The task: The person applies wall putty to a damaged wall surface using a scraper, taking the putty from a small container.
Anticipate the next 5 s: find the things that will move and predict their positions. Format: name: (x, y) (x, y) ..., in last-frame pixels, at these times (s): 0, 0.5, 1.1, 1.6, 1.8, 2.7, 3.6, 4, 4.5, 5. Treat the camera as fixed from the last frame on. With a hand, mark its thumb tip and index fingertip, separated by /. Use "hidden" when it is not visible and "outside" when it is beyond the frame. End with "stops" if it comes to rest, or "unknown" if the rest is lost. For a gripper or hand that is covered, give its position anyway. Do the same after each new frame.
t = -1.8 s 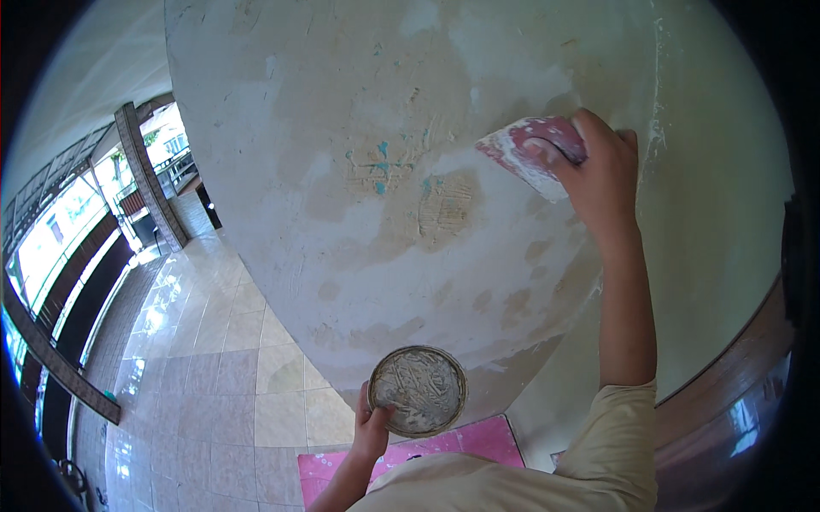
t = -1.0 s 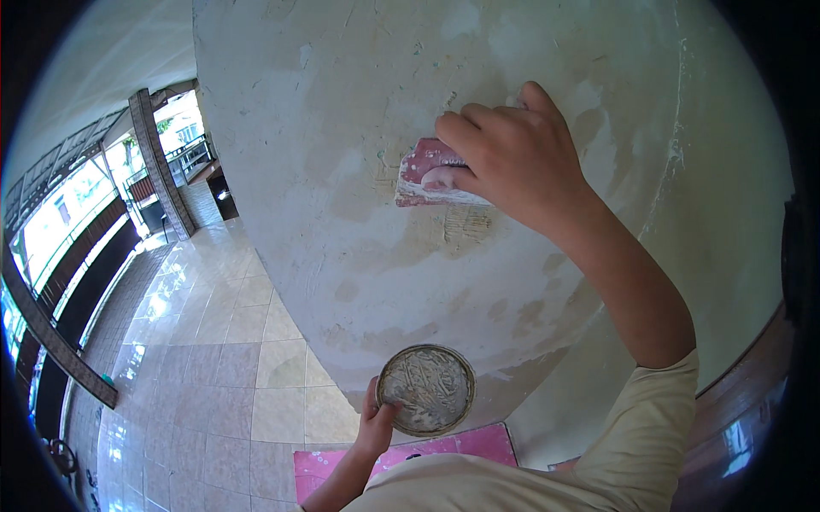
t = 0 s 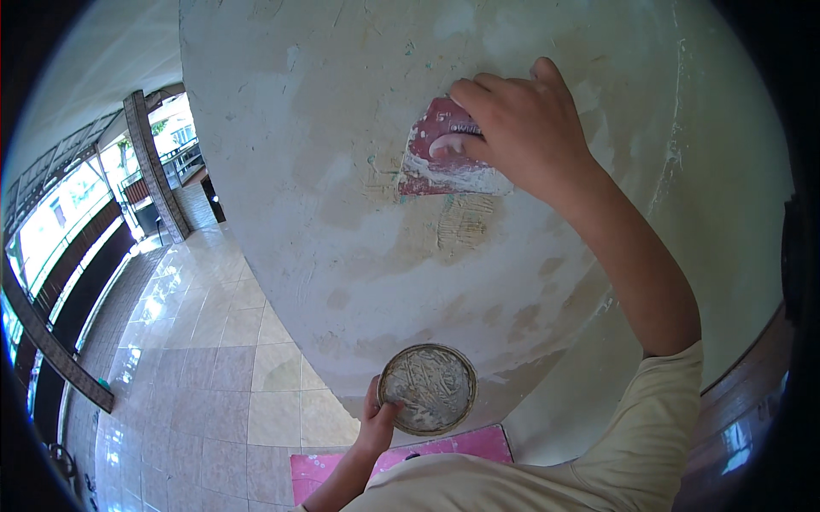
red putty scraper: (448, 154) (444, 154) (456, 145) (451, 140) (452, 136) (465, 122) (478, 121) (488, 119) (517, 107) (530, 127)
right hand: (455, 141)/(467, 113) (452, 140)/(469, 105) (456, 136)/(477, 99) (453, 128)/(478, 94) (452, 125)/(478, 90) (464, 110)/(492, 74) (479, 108)/(512, 80) (495, 109)/(526, 82) (520, 91)/(548, 69) (532, 111)/(572, 107)

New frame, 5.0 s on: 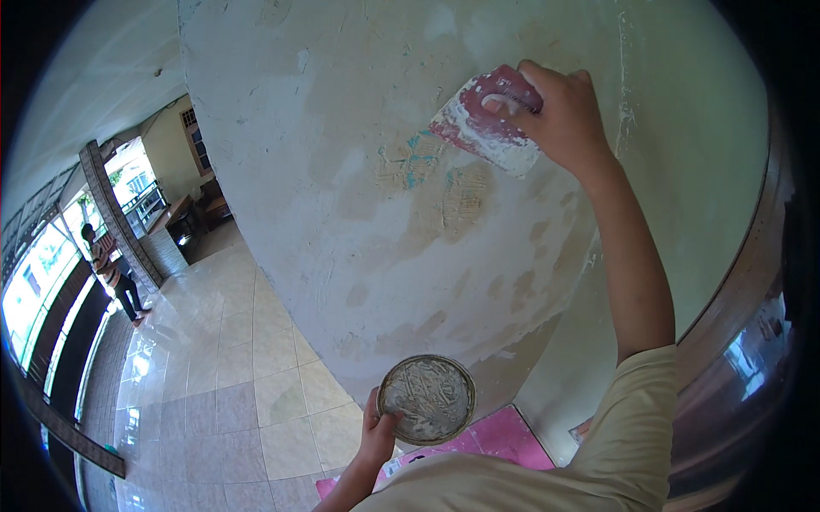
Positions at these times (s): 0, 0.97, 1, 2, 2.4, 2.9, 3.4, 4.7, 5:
red putty scraper: (488, 120) (473, 104) (474, 106) (479, 101) (565, 129) (557, 266) (501, 247) (468, 163) (458, 167)
right hand: (489, 104)/(529, 94) (479, 88)/(503, 66) (479, 89)/(503, 67) (481, 82)/(502, 60) (588, 106)/(587, 99) (548, 235)/(539, 256) (534, 242)/(521, 230) (469, 214)/(457, 166) (464, 223)/(447, 171)

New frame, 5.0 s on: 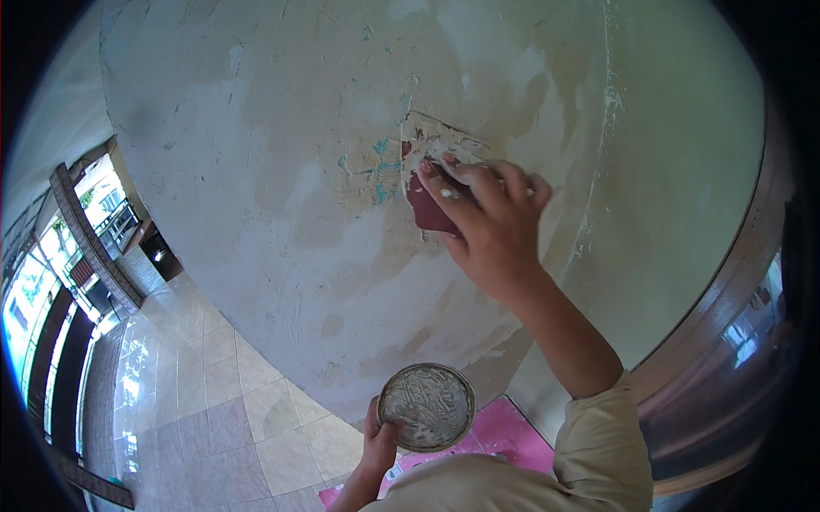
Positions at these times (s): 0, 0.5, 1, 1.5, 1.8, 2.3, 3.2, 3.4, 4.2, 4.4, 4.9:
red putty scraper: (438, 169) (440, 169) (431, 182) (431, 186) (515, 162) (452, 164) (525, 212) (523, 317) (543, 312) (516, 342) (532, 327)
round putty container: (425, 407) (426, 405) (426, 406) (424, 406) (424, 405) (425, 405) (423, 406) (427, 404) (445, 387) (445, 389) (493, 382)
left hand: (397, 423)/(394, 396) (399, 423)/(394, 396) (397, 422)/(394, 397) (396, 420)/(393, 395) (397, 423)/(391, 396) (397, 422)/(392, 397) (396, 425)/(388, 397) (395, 426)/(385, 395) (420, 420)/(397, 390) (421, 424)/(395, 394) (466, 416)/(445, 388)
right hand: (447, 227)/(427, 175) (442, 230)/(420, 176) (436, 227)/(412, 192) (453, 223)/(426, 192) (523, 184)/(526, 155) (466, 145)/(482, 141) (555, 211)/(548, 187) (542, 290)/(525, 270) (567, 305)/(560, 299) (540, 355)/(539, 341) (550, 342)/(542, 327)

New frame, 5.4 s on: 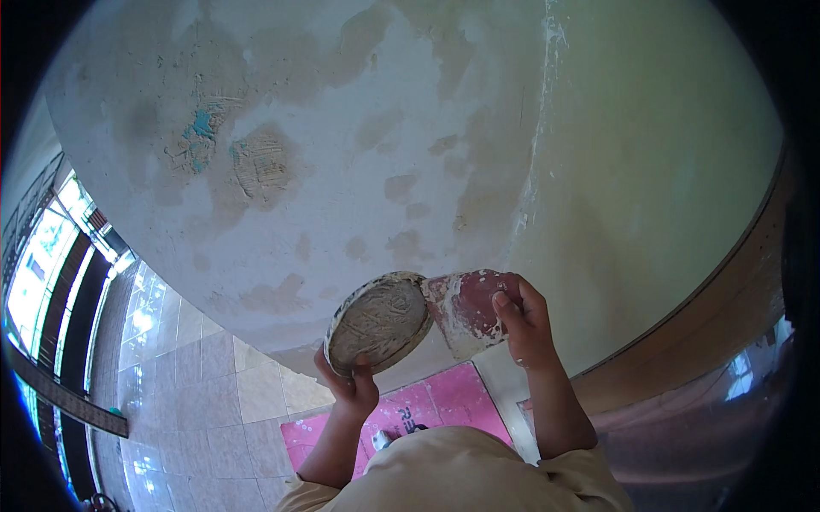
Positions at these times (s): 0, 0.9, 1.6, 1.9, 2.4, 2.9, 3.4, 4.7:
red putty scraper: (469, 308) (411, 324) (310, 130) (319, 131) (308, 120) (291, 132) (287, 125) (274, 78)
round putty container: (379, 324) (352, 340) (309, 348) (307, 352) (311, 355) (317, 358) (315, 359) (318, 352)
left hand: (360, 358)/(331, 335) (331, 371)/(308, 354) (292, 374)/(273, 354) (290, 373)/(273, 354) (293, 378)/(279, 356) (296, 381)/(282, 359) (296, 380)/(283, 360) (297, 374)/(285, 352)
right hand: (497, 294)/(489, 294) (436, 312)/(435, 305) (318, 174)/(285, 152) (318, 174)/(296, 158) (322, 161)/(280, 142) (302, 168)/(268, 154) (308, 153)/(278, 135) (290, 128)/(251, 97)

